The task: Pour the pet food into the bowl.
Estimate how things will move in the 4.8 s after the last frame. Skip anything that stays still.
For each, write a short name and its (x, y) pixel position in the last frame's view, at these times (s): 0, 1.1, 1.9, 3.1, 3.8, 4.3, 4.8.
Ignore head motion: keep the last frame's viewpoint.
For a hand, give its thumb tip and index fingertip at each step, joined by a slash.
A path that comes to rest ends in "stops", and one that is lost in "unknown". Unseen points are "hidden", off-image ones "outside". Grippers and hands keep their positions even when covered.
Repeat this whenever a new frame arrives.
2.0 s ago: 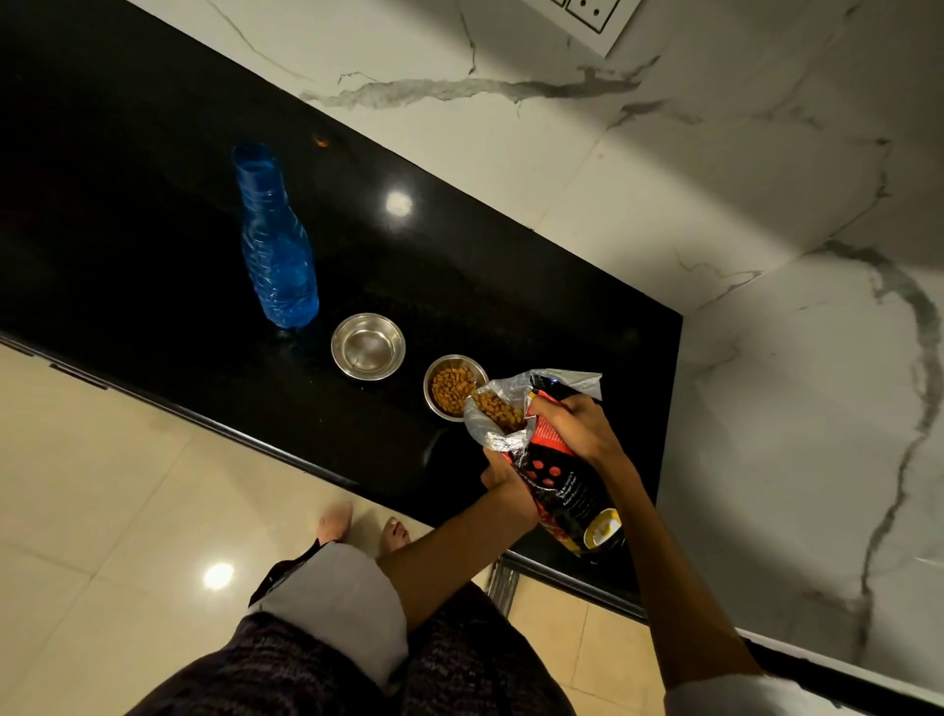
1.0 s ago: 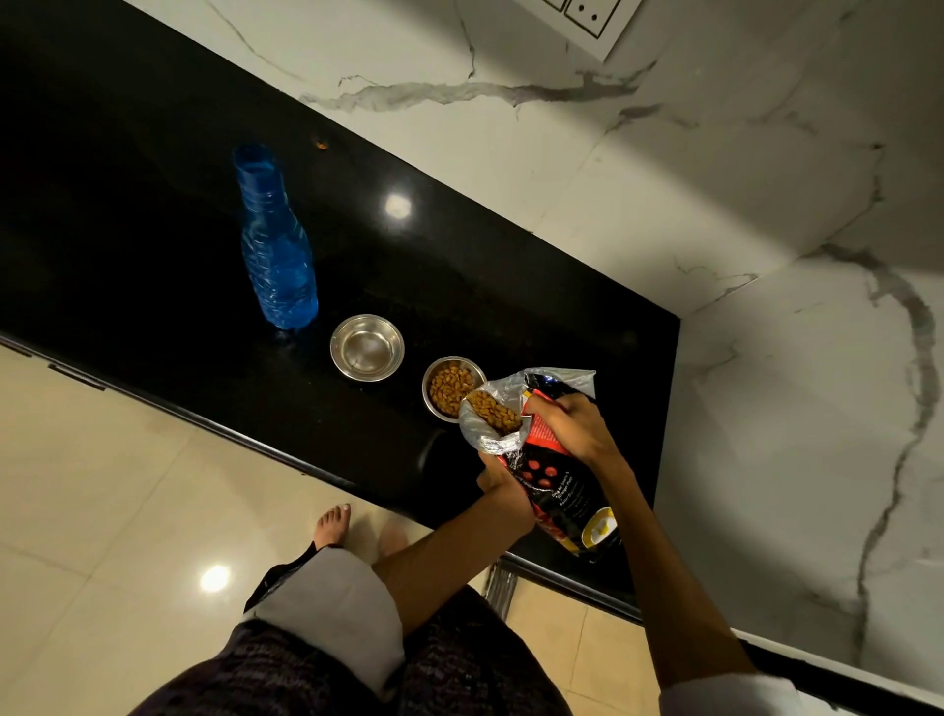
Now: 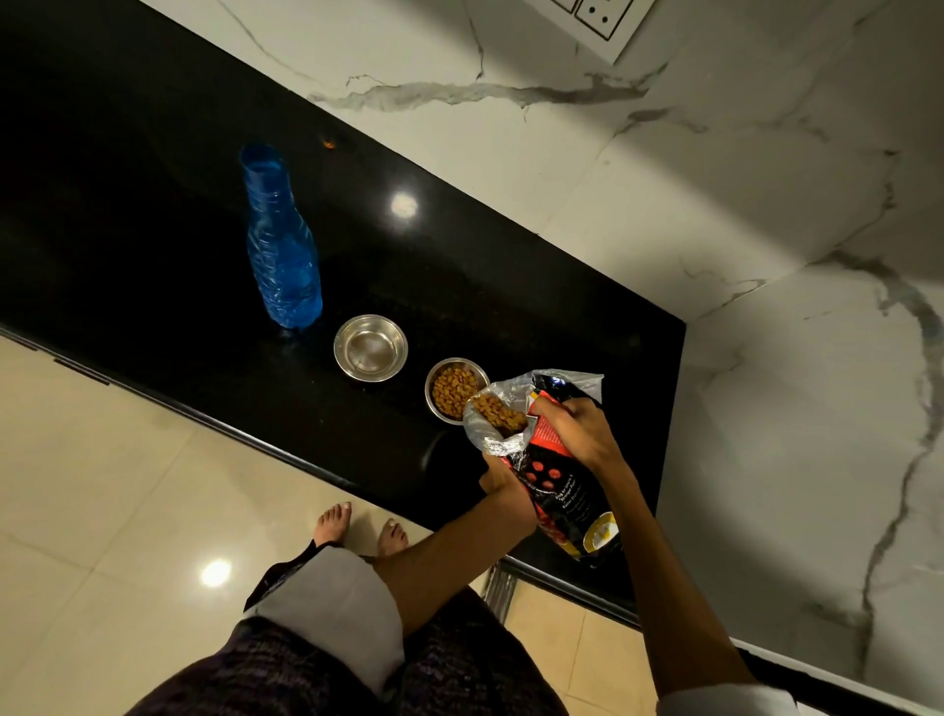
red and black pet food bag: (547, 462) (554, 461) (550, 463) (543, 454) (538, 448) stops
right hand: (536, 399)/(543, 422) (542, 400)/(548, 418) (539, 400)/(546, 420) (533, 389)/(539, 416) (529, 387)/(536, 411) (523, 384)/(531, 412) (521, 386)/(529, 416)

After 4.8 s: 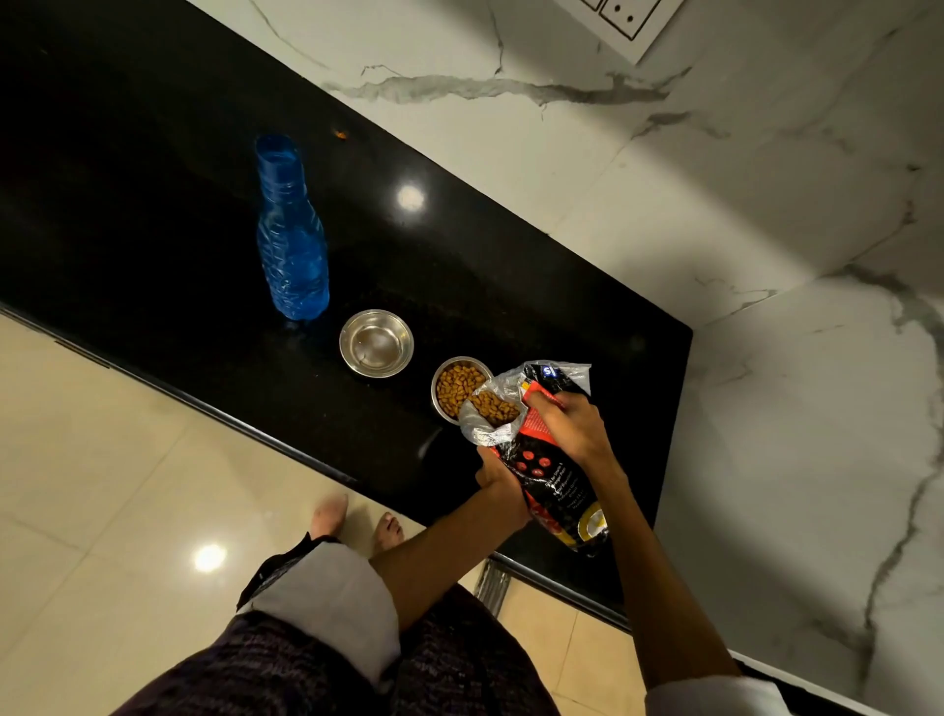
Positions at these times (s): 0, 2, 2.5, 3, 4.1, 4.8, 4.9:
red and black pet food bag: (540, 452) (558, 465) (560, 443) (575, 430) (586, 428) stops
right hand: (528, 389)/(535, 419) (563, 408)/(564, 436) (599, 402)/(584, 413) (616, 457)/(604, 448) (638, 452)/(618, 447) (651, 475)/(656, 453) (652, 473)/(661, 450)

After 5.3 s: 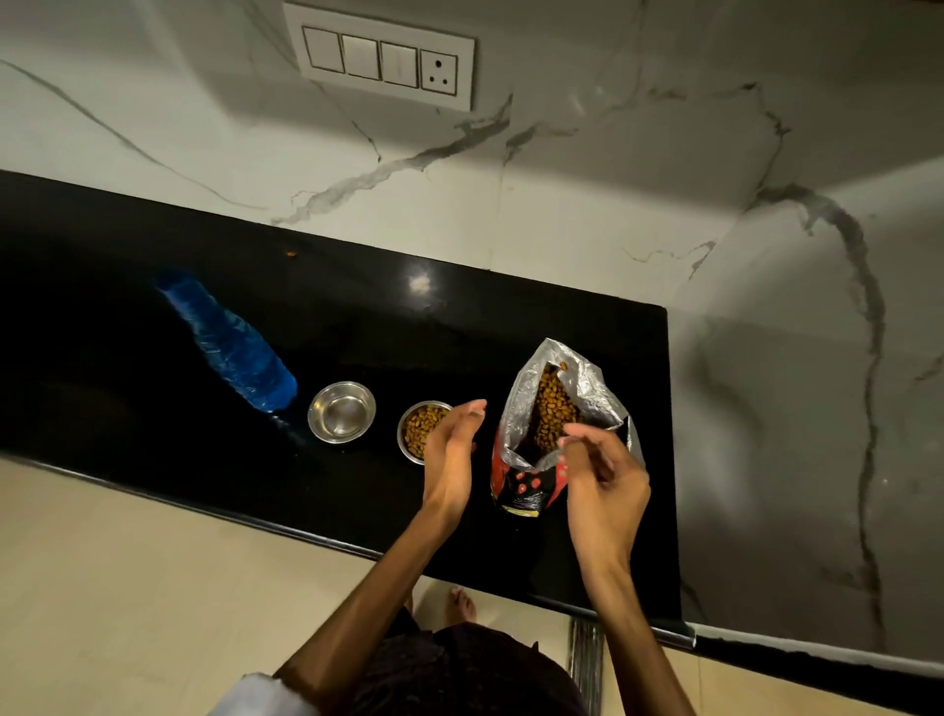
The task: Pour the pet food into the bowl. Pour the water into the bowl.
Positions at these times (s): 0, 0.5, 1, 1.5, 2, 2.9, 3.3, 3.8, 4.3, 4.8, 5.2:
blue plastic water bottle: (233, 347) (233, 347) (233, 347) (233, 347) (230, 342) (252, 342) (271, 336) (344, 391) (370, 438) (381, 450) (392, 463)
left hand: (478, 408)/(489, 400) (426, 395)/(440, 382) (283, 387)/(301, 375) (186, 384)/(193, 371) (224, 398)/(209, 366) (222, 402)/(218, 369) (258, 413)/(248, 374) (287, 431)/(271, 393) stops
right hand: (570, 444)/(569, 426) (491, 411)/(483, 398) (333, 393)/(331, 367) (212, 371)/(245, 321) (189, 382)/(241, 316) (204, 364)/(256, 327) (216, 357)/(268, 315) (297, 414)/(343, 363) (329, 462)/(381, 412) (343, 473)/(396, 427) (356, 486)/(405, 439)

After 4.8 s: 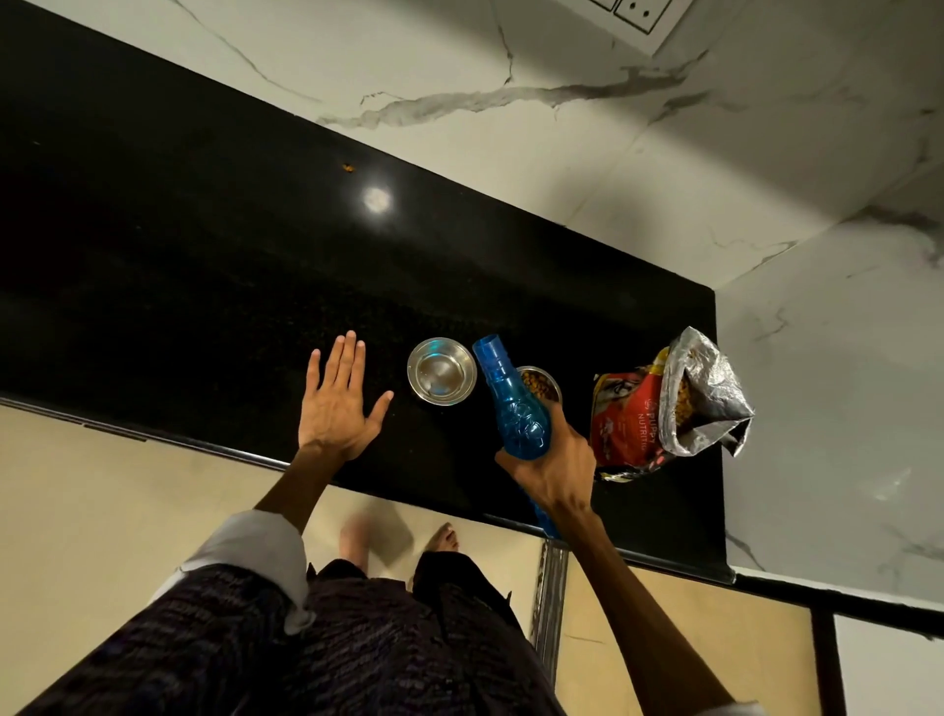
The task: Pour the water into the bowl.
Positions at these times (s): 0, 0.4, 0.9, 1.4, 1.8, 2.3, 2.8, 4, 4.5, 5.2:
blue plastic water bottle: (522, 424) (525, 435) (523, 446) (525, 447) (523, 444) stops
right hand: (497, 448)/(538, 401) (501, 459)/(539, 412) (503, 471)/(536, 424) (504, 475)/(536, 423) (504, 471)/(536, 420) (501, 470)/(531, 418) stops

